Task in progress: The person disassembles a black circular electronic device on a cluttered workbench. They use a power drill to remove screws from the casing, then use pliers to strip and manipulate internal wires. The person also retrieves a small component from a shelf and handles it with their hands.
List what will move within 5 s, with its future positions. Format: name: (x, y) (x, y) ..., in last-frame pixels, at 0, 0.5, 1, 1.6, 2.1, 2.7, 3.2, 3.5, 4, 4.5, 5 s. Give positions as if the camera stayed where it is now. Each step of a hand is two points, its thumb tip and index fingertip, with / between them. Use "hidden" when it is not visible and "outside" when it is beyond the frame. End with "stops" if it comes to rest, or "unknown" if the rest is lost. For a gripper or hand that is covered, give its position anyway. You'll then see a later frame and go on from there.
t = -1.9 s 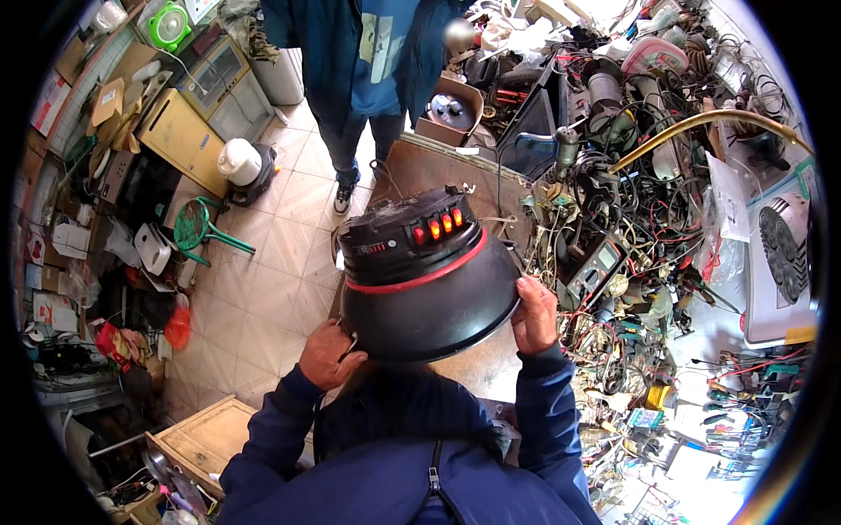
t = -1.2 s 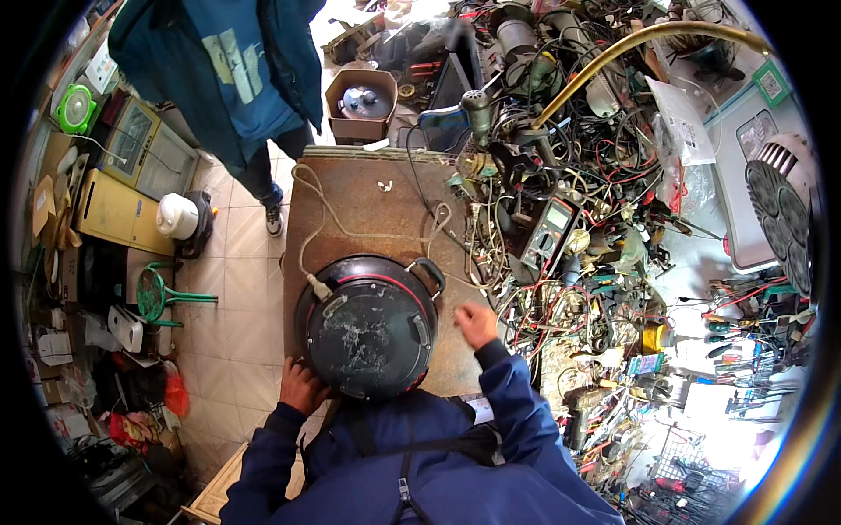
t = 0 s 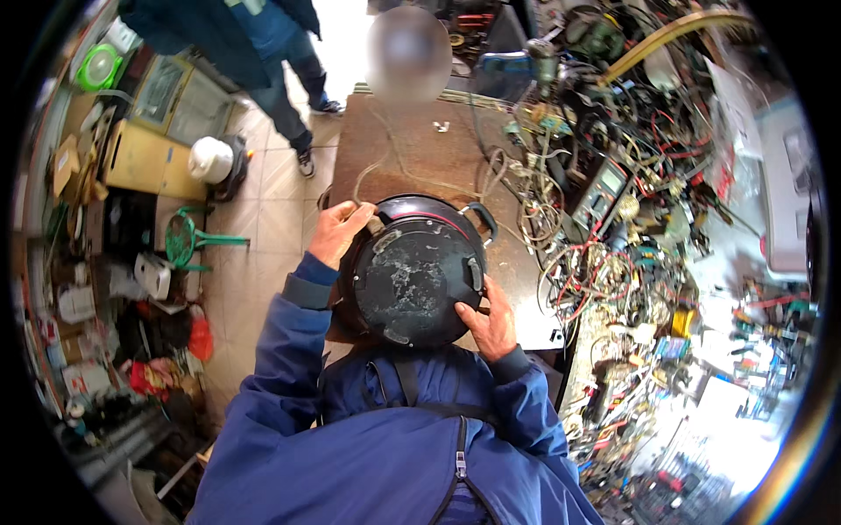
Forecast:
black electric cooking pot with red ring: (415, 269) (404, 268) (399, 263) (410, 267) stops
scuffed round black base cover: (418, 281) (400, 279) (395, 274) (415, 278) stops
beige power cord: (418, 179) (415, 173) (483, 172) (464, 156) stops
worn brown cordless drill: (608, 383) (608, 383) (608, 383) (607, 372) (641, 396) (603, 383) (572, 350) (573, 342) (569, 342) (553, 335) (555, 336)
left hand: (366, 210)/(372, 214) (337, 190)/(347, 200) (474, 168)/(468, 151) (492, 349)/(499, 332) (503, 340)/(504, 321) (385, 330)/(386, 317) (391, 333)/(389, 319) stops
right hand: (457, 307)/(480, 274) (447, 304)/(474, 274) (456, 306)/(470, 278) (588, 387)/(617, 382) (631, 409)/(644, 401) (597, 412)/(610, 386) (570, 372)/(578, 346) (575, 366)/(577, 338) (570, 373)/(575, 347) (561, 372)/(556, 343) (571, 367)/(569, 345)

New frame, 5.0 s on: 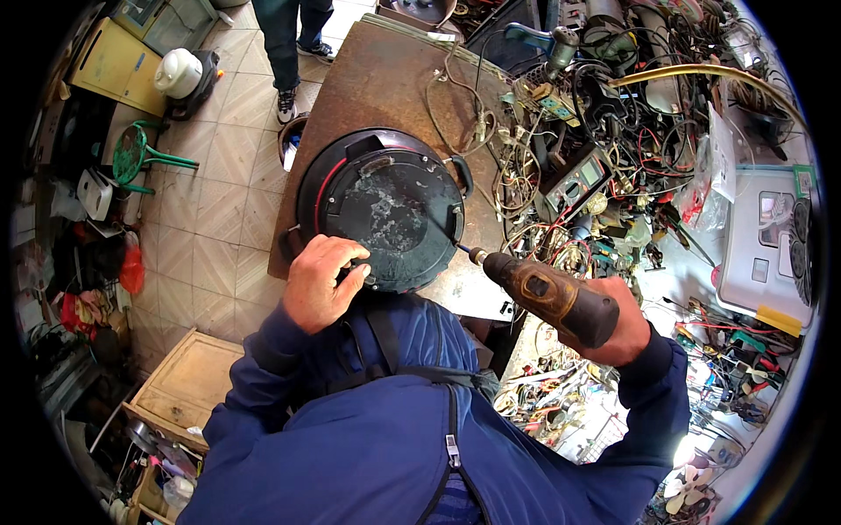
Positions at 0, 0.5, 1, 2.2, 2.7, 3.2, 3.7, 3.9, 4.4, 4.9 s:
worn brown cordless drill: (551, 295) (554, 299) (567, 302) (540, 188) (501, 116) (510, 134) (508, 145) (512, 150) (537, 182) (499, 228)
left hand: (363, 268)/(363, 254) (432, 268)/(438, 244) (451, 254)/(463, 233) (405, 251)/(402, 228) (404, 244)/(401, 220) (349, 235)/(327, 191) (353, 239)/(327, 185) (353, 239)/(327, 186) (356, 233)/(331, 180) (340, 212)/(337, 202)
right hand: (556, 332)/(554, 310) (561, 336)/(555, 311) (568, 339)/(560, 311) (545, 244)/(535, 203) (541, 173)/(512, 129) (543, 188)/(519, 151) (538, 200)/(520, 163) (538, 207)/(519, 162) (556, 249)/(542, 185) (523, 302)/(511, 228)

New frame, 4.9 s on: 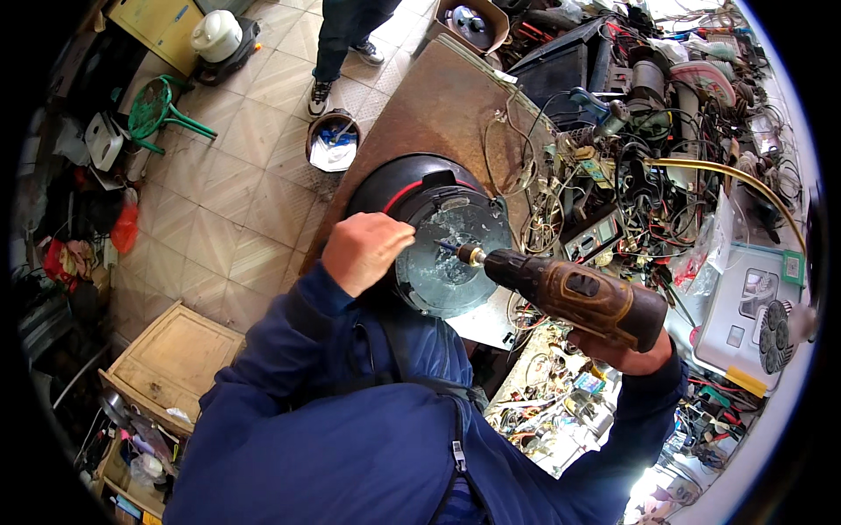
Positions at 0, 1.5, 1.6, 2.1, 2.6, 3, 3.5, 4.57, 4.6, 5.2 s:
worn brown cordless drill: (576, 294) (497, 261) (502, 263) (506, 266) (515, 266) (556, 285) (525, 379) (489, 402) (491, 402) (494, 397)
left hand: (409, 238)/(409, 229) (408, 239)/(395, 222) (410, 240)/(397, 221) (412, 238)/(404, 213) (409, 234)/(412, 214) (409, 225)/(411, 218) (409, 214)/(400, 209) (408, 220)/(401, 216) (409, 220)/(402, 216) (388, 299)/(385, 293)
right hand: (571, 347)/(571, 288) (528, 305)/(534, 262) (527, 307)/(530, 262) (529, 310)/(532, 270) (532, 309)/(534, 272) (554, 330)/(542, 288) (530, 416)/(527, 380) (508, 413)/(523, 393) stops

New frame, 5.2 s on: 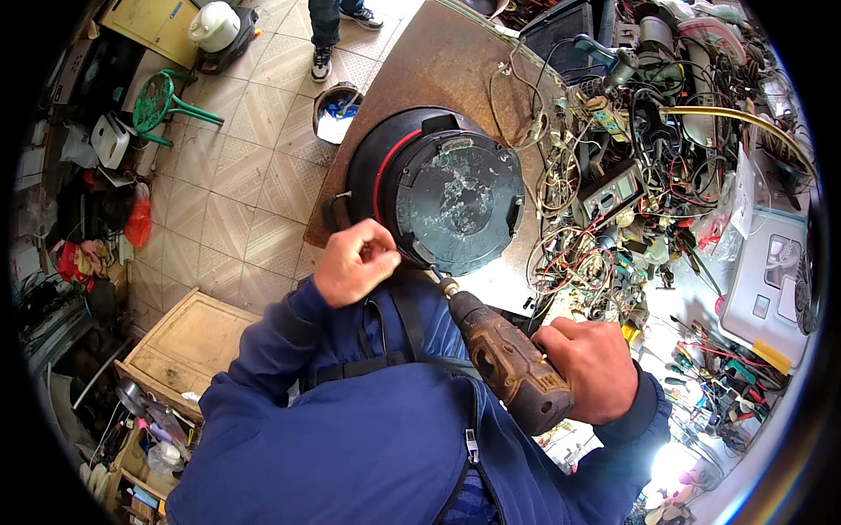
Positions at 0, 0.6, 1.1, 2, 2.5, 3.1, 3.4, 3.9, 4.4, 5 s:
worn brown cordless drill: (510, 360) (518, 360) (561, 360) (603, 329) (606, 325) (600, 325) (598, 331) (599, 323) (590, 324) (617, 314)
left hand: (393, 255)/(388, 249) (429, 275)/(438, 259) (437, 279)/(433, 273) (496, 237)/(499, 235) (490, 239)/(498, 233) (490, 232)/(494, 227) (492, 241)/(501, 228) (495, 239)/(500, 232) stops
right hand: (532, 382)/(548, 351) (533, 387)/(547, 347) (563, 392)/(563, 357) (574, 356)/(579, 336) (569, 349)/(575, 331) (568, 354)/(575, 331) (569, 357)/(577, 336) (577, 349)/(584, 332) (580, 353)/(599, 327) (601, 351)/(607, 327)

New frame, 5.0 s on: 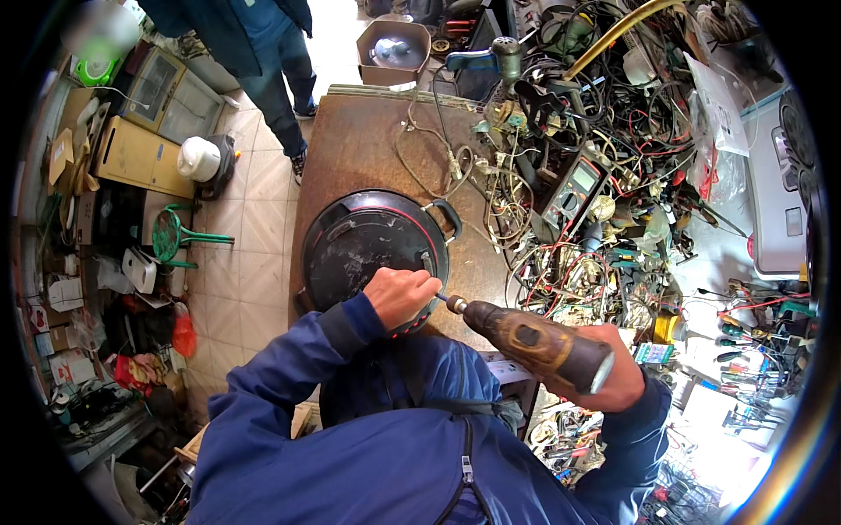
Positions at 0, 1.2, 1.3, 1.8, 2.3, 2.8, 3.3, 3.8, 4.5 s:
scuffed round black base cover: (372, 270) (372, 270) (372, 270) (372, 270) (376, 268) (374, 274) (529, 239) (494, 259) (492, 260)
worn brown cordless drill: (537, 344) (600, 373) (597, 377) (589, 380) stops
left hand: (430, 293)/(431, 290) (407, 168)/(409, 156) (383, 170)/(385, 156) (355, 319)/(316, 265) (370, 333)/(318, 271) (379, 340)/(319, 273) (321, 301)/(291, 268) (332, 301)/(309, 268) (334, 300)/(310, 267)
right hand: (539, 388)/(545, 358) (596, 392)/(608, 382) (592, 397)/(606, 384) (471, 285)/(480, 275) (427, 259)/(443, 248) (440, 255)/(453, 240) (560, 254)/(563, 257) (501, 292)/(506, 285) (388, 323)/(396, 320)

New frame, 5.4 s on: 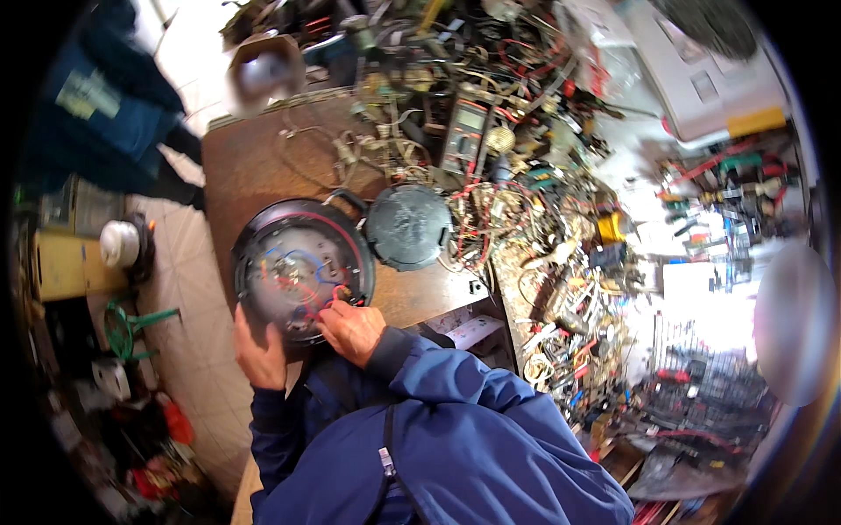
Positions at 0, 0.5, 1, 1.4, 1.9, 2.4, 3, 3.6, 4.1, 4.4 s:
red-handled needle-nose pliers: hidden hidden (578, 370) (578, 370) hidden hidden (591, 341) (421, 381) (388, 384) (358, 309)
left hand: (269, 327)/(238, 304) (245, 323)/(221, 298) (226, 316)/(207, 289) (218, 319)/(198, 293) (253, 322)/(226, 298) (265, 326)/(235, 303) (268, 323)/(238, 299) (271, 322)/(239, 301) stops
right hand: (326, 325)/(331, 321) (517, 306)/(521, 305) (551, 361)/(551, 361) (543, 334)/(543, 338) (563, 336)/(560, 345) (561, 325)/(563, 331) (590, 345)/(596, 344) (442, 378)/(424, 371) (404, 405)/(373, 393) (383, 314)/(380, 306)

